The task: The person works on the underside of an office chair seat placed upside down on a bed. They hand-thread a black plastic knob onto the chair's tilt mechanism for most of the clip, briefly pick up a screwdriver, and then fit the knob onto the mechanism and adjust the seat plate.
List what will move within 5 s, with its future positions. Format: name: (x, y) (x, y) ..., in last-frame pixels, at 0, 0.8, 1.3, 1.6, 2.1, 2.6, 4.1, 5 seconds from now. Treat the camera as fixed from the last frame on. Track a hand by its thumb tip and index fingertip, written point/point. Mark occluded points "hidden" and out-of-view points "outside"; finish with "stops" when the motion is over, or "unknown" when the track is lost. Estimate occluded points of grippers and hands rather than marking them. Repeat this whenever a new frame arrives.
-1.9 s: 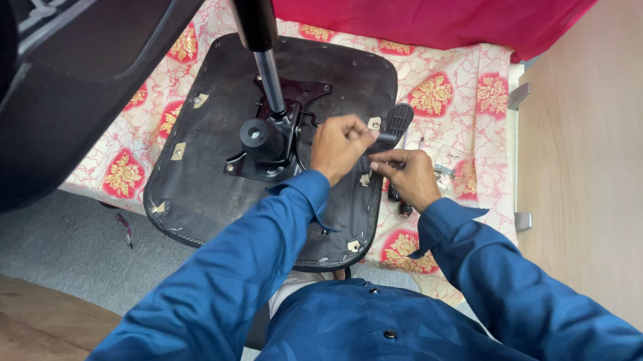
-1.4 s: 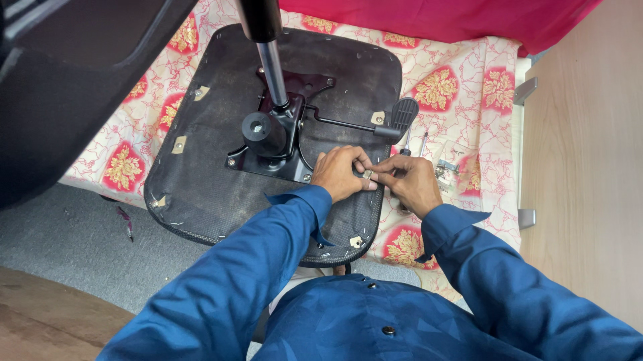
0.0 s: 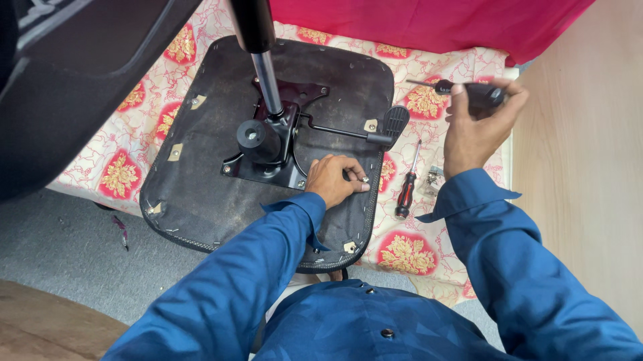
black-handled screwdriver: (464, 92) (399, 126) (386, 127) (381, 134) (382, 137) stops
left hand: (366, 190)/(360, 181) (364, 189)/(358, 179) (364, 189)/(357, 179) (364, 188)/(358, 180) (364, 187)/(362, 179) (366, 188)/(363, 178) (398, 168)/(381, 142) (386, 167)/(377, 145)
right hand: (458, 88)/(492, 84) (393, 120)/(421, 81) (395, 113)/(397, 82) (373, 123)/(378, 98) (377, 130)/(381, 106) (389, 130)/(389, 106) (388, 133)/(388, 104) (386, 134)/(383, 106)

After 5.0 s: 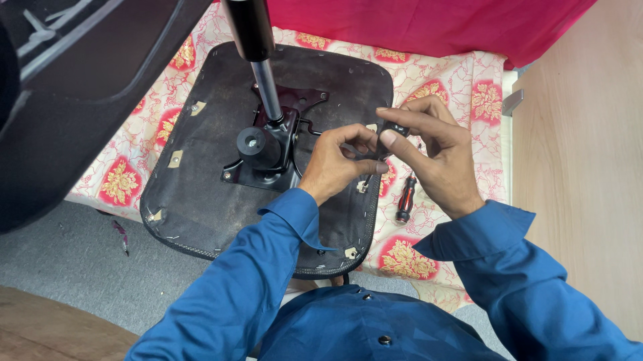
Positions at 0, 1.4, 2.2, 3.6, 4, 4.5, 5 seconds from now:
right hand: (386, 140)/(383, 112) (386, 140)/(376, 108) (393, 140)/(385, 100) (395, 138)/(393, 96) (389, 133)/(387, 107) (388, 133)/(385, 107) (395, 138)/(388, 99)

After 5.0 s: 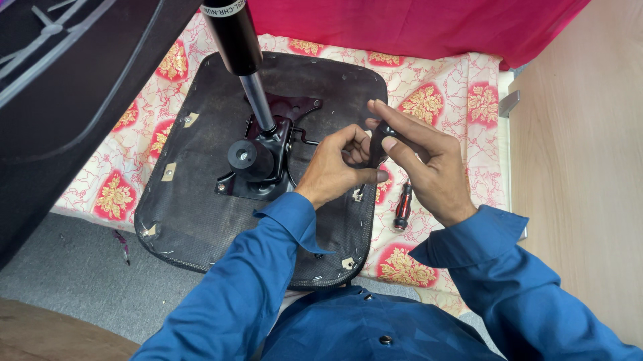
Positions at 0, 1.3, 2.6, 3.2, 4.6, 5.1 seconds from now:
left hand: (387, 179)/(372, 155) (389, 176)/(372, 152) (392, 176)/(376, 141) (385, 176)/(373, 131) stops
right hand: (389, 146)/(380, 106) (382, 141)/(375, 111) (372, 146)/(373, 119) (377, 144)/(375, 115) (381, 145)/(370, 103) (366, 148)/(368, 116)

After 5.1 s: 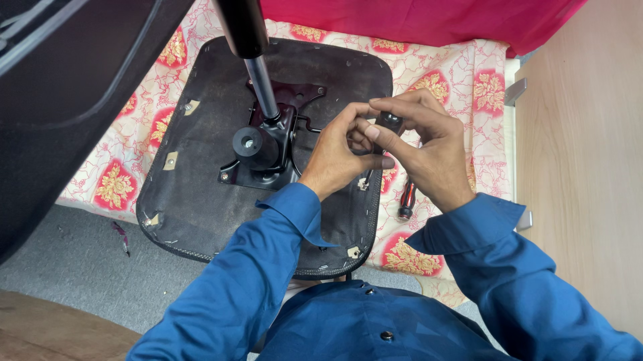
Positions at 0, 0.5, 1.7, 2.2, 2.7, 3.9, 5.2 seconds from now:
right hand: (372, 136)/(374, 104) (385, 127)/(386, 96) (391, 124)/(387, 88) (388, 127)/(388, 100) (386, 129)/(382, 96) (399, 130)/(392, 84) (390, 118)/(380, 89)

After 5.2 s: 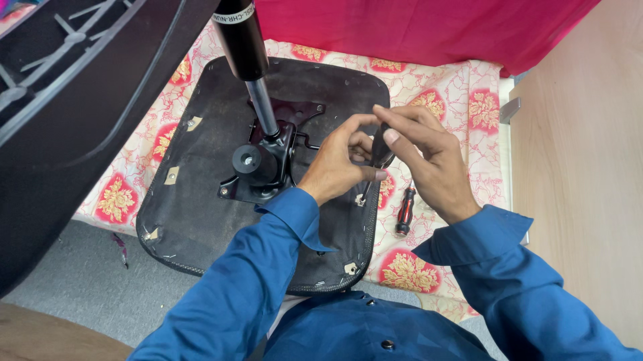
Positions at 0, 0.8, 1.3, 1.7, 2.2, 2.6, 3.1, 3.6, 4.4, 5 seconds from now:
left hand: (389, 177)/(383, 122) (391, 187)/(381, 130) (390, 181)/(381, 125) (390, 179)/(379, 129) (391, 185)/(382, 129) (395, 186)/(372, 161) (386, 183)/(376, 159) stops
right hand: (386, 136)/(377, 108) (389, 142)/(377, 110) (396, 138)/(383, 112) (378, 148)/(375, 120) (392, 148)/(384, 110) (380, 152)/(381, 123) (383, 151)/(379, 116) (384, 150)/(376, 115) (390, 147)/(388, 109) (389, 150)/(379, 113)

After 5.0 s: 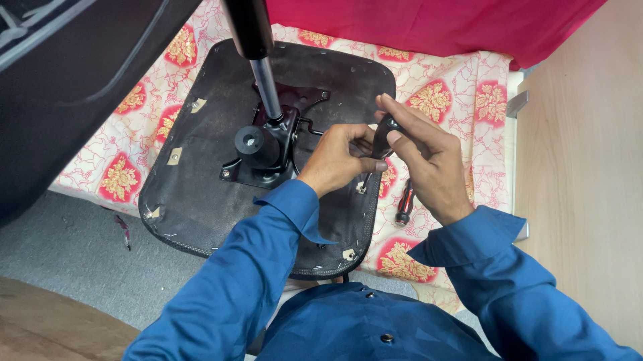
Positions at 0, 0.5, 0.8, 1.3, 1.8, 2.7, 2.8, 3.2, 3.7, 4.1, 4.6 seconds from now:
left hand: (385, 169)/(381, 149) (391, 171)/(374, 148) (385, 168)/(378, 146) (388, 173)/(377, 149) (393, 174)/(377, 149) (392, 169)/(387, 149) (393, 167)/(388, 145) (393, 175)/(380, 150) (386, 174)/(371, 148) (378, 175)/(368, 153) (388, 177)/(371, 153)
right hand: (392, 138)/(384, 99) (377, 139)/(378, 112) (386, 139)/(379, 101) (391, 134)/(384, 107) (384, 143)/(387, 115) (397, 130)/(391, 103) (404, 138)/(393, 99) (387, 140)/(385, 112) (377, 145)/(370, 117) (371, 138)/(367, 117) (372, 141)/(370, 117)

